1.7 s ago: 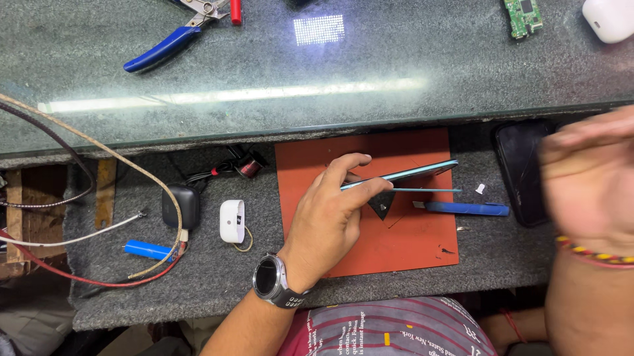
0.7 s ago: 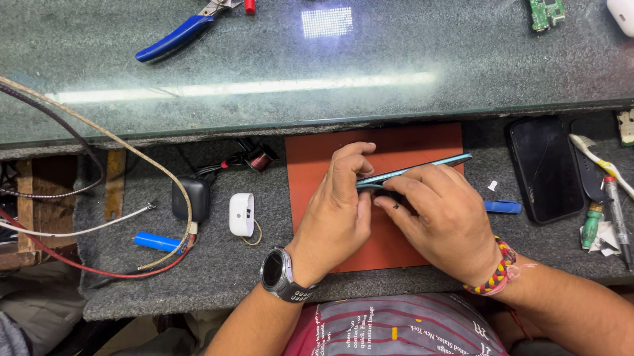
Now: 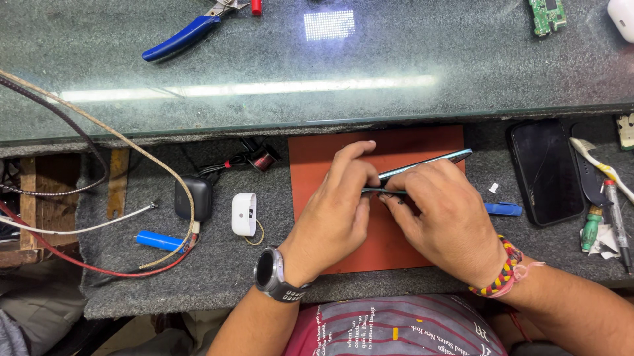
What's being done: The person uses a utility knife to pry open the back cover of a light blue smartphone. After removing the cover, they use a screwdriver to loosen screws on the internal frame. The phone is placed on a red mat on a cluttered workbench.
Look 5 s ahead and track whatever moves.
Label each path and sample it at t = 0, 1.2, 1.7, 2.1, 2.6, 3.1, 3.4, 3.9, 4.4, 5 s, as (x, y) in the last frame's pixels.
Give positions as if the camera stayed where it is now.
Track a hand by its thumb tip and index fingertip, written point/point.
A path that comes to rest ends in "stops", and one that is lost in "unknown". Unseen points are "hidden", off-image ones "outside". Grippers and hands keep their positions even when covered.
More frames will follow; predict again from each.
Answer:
light blue smartphone body: (418, 166) (394, 211) (400, 214) (406, 218) (412, 230) (402, 224) (395, 227) (396, 230) (396, 224) (397, 224)
phone back cover, light blue with gray inside: (388, 191) (397, 216) (408, 217) (414, 221) (423, 235) (417, 223) (415, 228) (418, 233) (420, 229) (424, 231)
left hand: (359, 198)/(371, 175) (368, 195)/(359, 138) (395, 251)/(368, 133) (407, 262)/(395, 145) (408, 278)/(417, 164) (407, 274)/(403, 155) (402, 279)/(412, 163) stops
right hand: (389, 201)/(393, 187) (431, 218)/(417, 205) (426, 202)/(400, 200) (410, 220)/(401, 184) (408, 231)/(422, 208) (407, 233)/(409, 187) (409, 230)/(416, 201) (413, 231)/(428, 211) (411, 248)/(425, 206) (406, 252)/(412, 221)

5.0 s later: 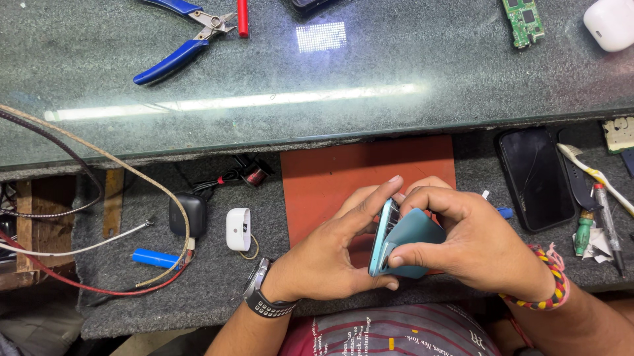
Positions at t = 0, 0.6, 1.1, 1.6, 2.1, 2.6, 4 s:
phone back cover, light blue with gray inside: (413, 240) (416, 244) (423, 259) (424, 293) (399, 302) (464, 302) (595, 116)
left hand: (397, 290)/(400, 177) (398, 292)/(403, 181) (398, 295)/(406, 191) (396, 287)/(402, 190) (393, 275)/(390, 177) (386, 275)/(384, 176) (383, 281)/(386, 181)
right hand: (396, 262)/(401, 230) (402, 269)/(414, 239) (415, 279)/(433, 262) (417, 309)/(440, 297) (403, 348)/(398, 330) (493, 315)/(494, 285) (537, 96)/(542, 70)

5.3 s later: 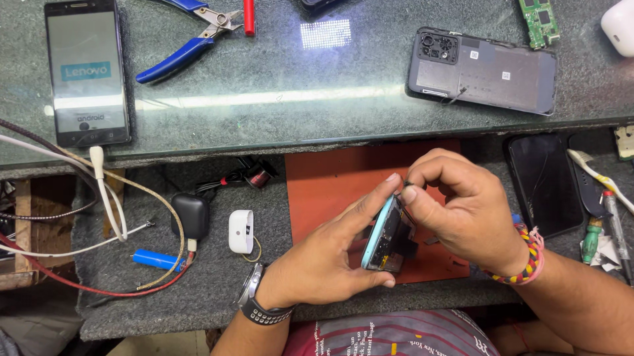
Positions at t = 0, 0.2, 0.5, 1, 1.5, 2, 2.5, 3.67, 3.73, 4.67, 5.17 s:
light blue smartphone body: (389, 235) (383, 236) (386, 238) (373, 209) (369, 203) (367, 206) (369, 209) (360, 208) (364, 207) (374, 206) (374, 206)
left hand: (391, 287)/(392, 178) (387, 289)/(379, 172) (390, 291)/(379, 178) (378, 250)/(341, 160) (355, 240)/(313, 170) (332, 276)/(315, 208) (332, 252)/(328, 209) (317, 226)/(308, 189) (311, 229)/(303, 192) unknown
right hand: (410, 194)/(413, 191) (497, 139)/(490, 143) (471, 187)/(488, 195) (447, 183)/(431, 183) (441, 181)/(435, 173) (458, 179)/(455, 164) (422, 209)/(424, 186) (387, 224)/(383, 194) (398, 229)/(393, 198) (415, 269)/(419, 259) (420, 281)/(422, 270)

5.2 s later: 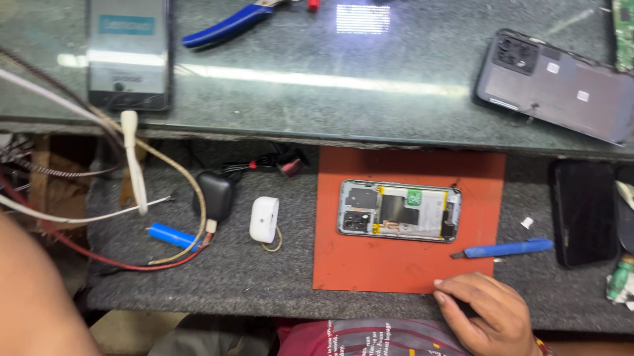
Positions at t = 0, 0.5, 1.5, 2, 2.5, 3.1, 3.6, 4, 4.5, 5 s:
small silver screwdriver: hidden hidden (500, 240) (485, 232) (467, 225) (463, 223) (465, 225) (484, 225) (591, 92) (584, 109)
right hand: (439, 295)/(442, 284) (440, 297)/(442, 288) (506, 258)/(508, 238) (492, 253)/(496, 234) (491, 269)/(496, 248) (493, 287)/(487, 230) (500, 268)/(486, 229) (513, 259)/(491, 228) (628, 103)/(578, 78) (605, 125)/(559, 85)

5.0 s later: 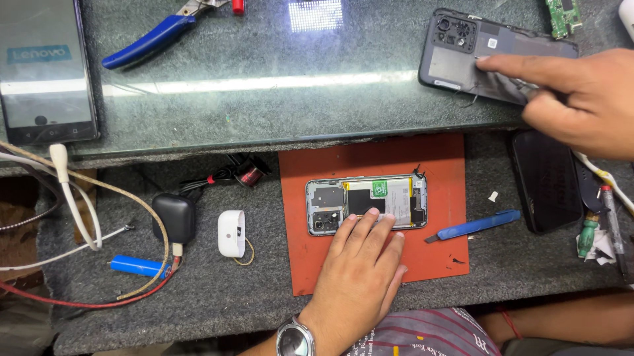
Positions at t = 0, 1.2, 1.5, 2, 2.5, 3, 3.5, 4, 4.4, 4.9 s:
small silver screwdriver: (525, 85) (442, 196) (440, 197) (431, 193) (436, 196) (439, 196) (435, 197) (470, 178) (446, 208) (439, 210)
right hand: (546, 99)/(500, 64) (461, 212)/(482, 210) (461, 219)/(471, 204) (469, 224)/(456, 206) (467, 223)/(462, 198) (468, 222)/(453, 182) (466, 223)/(450, 189) (487, 197)/(474, 173) (465, 227)/(473, 211) (471, 249)/(468, 221)

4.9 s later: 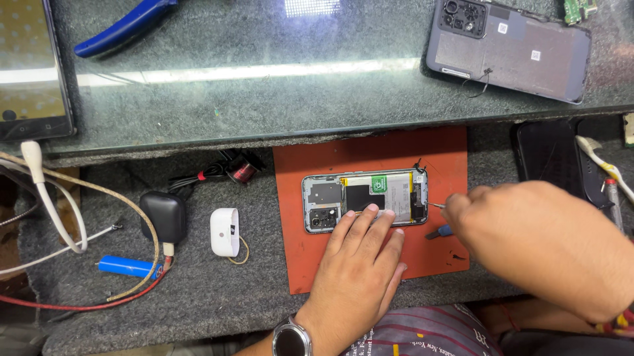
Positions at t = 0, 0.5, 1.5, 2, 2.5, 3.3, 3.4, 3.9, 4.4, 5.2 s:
small silver screwdriver: (440, 207) (436, 208) (440, 206) (440, 205) (449, 215) (432, 226) (430, 225) (421, 223) stops
right hand: (472, 247)/(469, 217) (471, 255)/(458, 225) (468, 239)/(466, 216) (470, 243)/(461, 213) (470, 242)/(479, 227) (465, 261)/(469, 244) (463, 264)/(463, 243) (461, 267)/(454, 240) (456, 267)/(456, 247) (477, 272)/(448, 225)

